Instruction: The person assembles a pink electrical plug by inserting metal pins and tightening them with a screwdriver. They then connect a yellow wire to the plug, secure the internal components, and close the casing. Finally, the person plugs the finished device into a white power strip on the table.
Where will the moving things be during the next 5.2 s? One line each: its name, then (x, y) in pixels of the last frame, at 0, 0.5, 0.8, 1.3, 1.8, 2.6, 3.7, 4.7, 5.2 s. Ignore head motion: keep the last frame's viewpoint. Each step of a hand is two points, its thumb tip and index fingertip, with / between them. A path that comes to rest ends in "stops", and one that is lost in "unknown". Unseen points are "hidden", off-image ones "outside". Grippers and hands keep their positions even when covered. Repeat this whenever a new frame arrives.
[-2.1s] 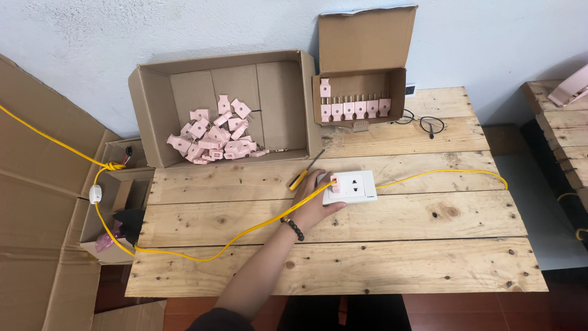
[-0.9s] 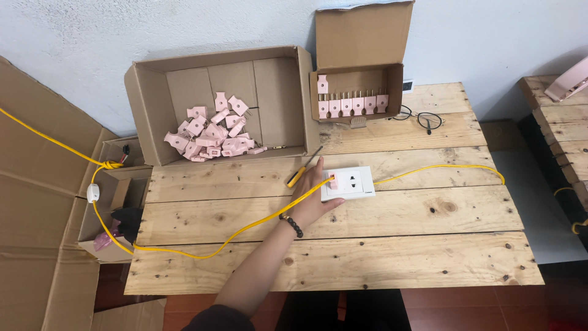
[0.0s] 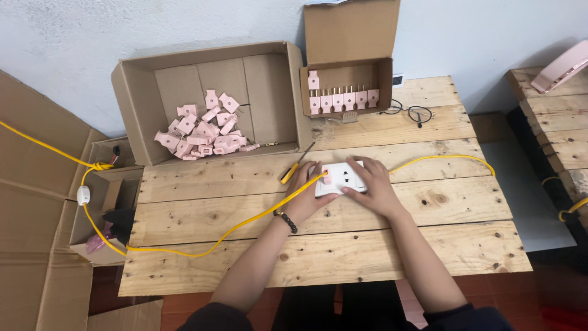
pink plug with yellow cord: (327, 177) (327, 177) (327, 177) (327, 177) (327, 177) (327, 177) (346, 173) stops
left hand: (336, 196)/(317, 159) (336, 195)/(316, 156) (336, 196)/(322, 162) (335, 192)/(314, 153) (335, 194)/(319, 158) (335, 194)/(325, 159) (353, 174)/(349, 158) (336, 194)/(325, 156) (336, 193)/(326, 159)
right hand: (340, 190)/(348, 153) (342, 190)/(354, 150) (341, 190)/(345, 158) (342, 188)/(365, 144) (340, 189)/(358, 147) (339, 193)/(344, 157) (337, 193)/(342, 158) (338, 194)/(349, 149) (340, 192)/(346, 152)

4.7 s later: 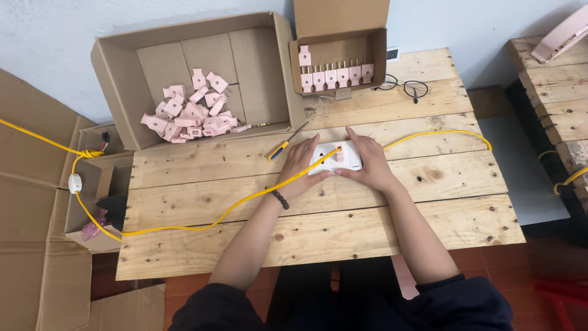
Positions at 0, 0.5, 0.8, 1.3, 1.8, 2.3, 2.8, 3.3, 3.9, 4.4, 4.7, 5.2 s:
right hand: (333, 173)/(343, 127) (334, 172)/(341, 131) (333, 172)/(340, 130) (333, 172)/(343, 127) (334, 171)/(350, 122) (333, 172)/(340, 130) (333, 172)/(337, 135) (333, 173)/(337, 134) (335, 170)/(348, 124) (336, 171)/(346, 128) (336, 173)/(340, 137) (337, 173)/(341, 139)

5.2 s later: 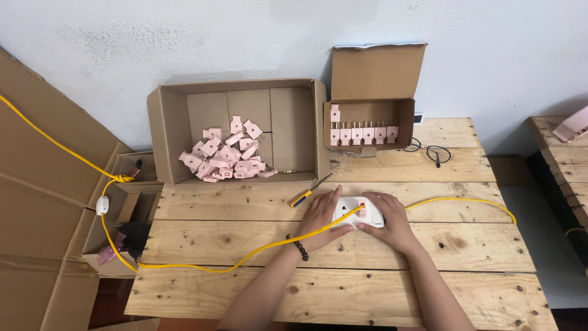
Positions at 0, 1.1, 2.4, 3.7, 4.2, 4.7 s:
right hand: (356, 227)/(363, 193) (356, 225)/(362, 191) (355, 225)/(363, 190) (355, 225)/(365, 184) (355, 224)/(367, 182) (354, 224)/(363, 186)

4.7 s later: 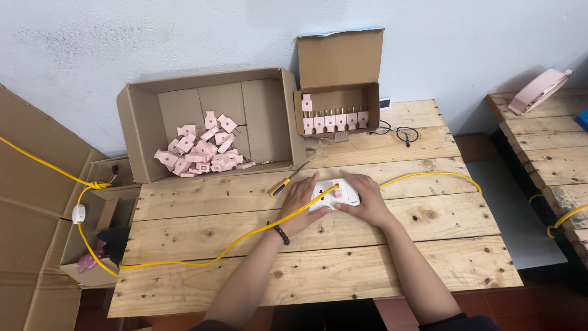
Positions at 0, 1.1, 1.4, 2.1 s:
pink plug with yellow cord: (337, 190) (337, 190) (337, 190) (317, 197)
left hand: (330, 208)/(318, 174) (329, 208)/(320, 177) (329, 208)/(315, 171) (317, 202)/(318, 189)
right hand: (333, 208)/(339, 170) (332, 207)/(337, 171) (332, 206)/(348, 160) (345, 197)/(360, 171)

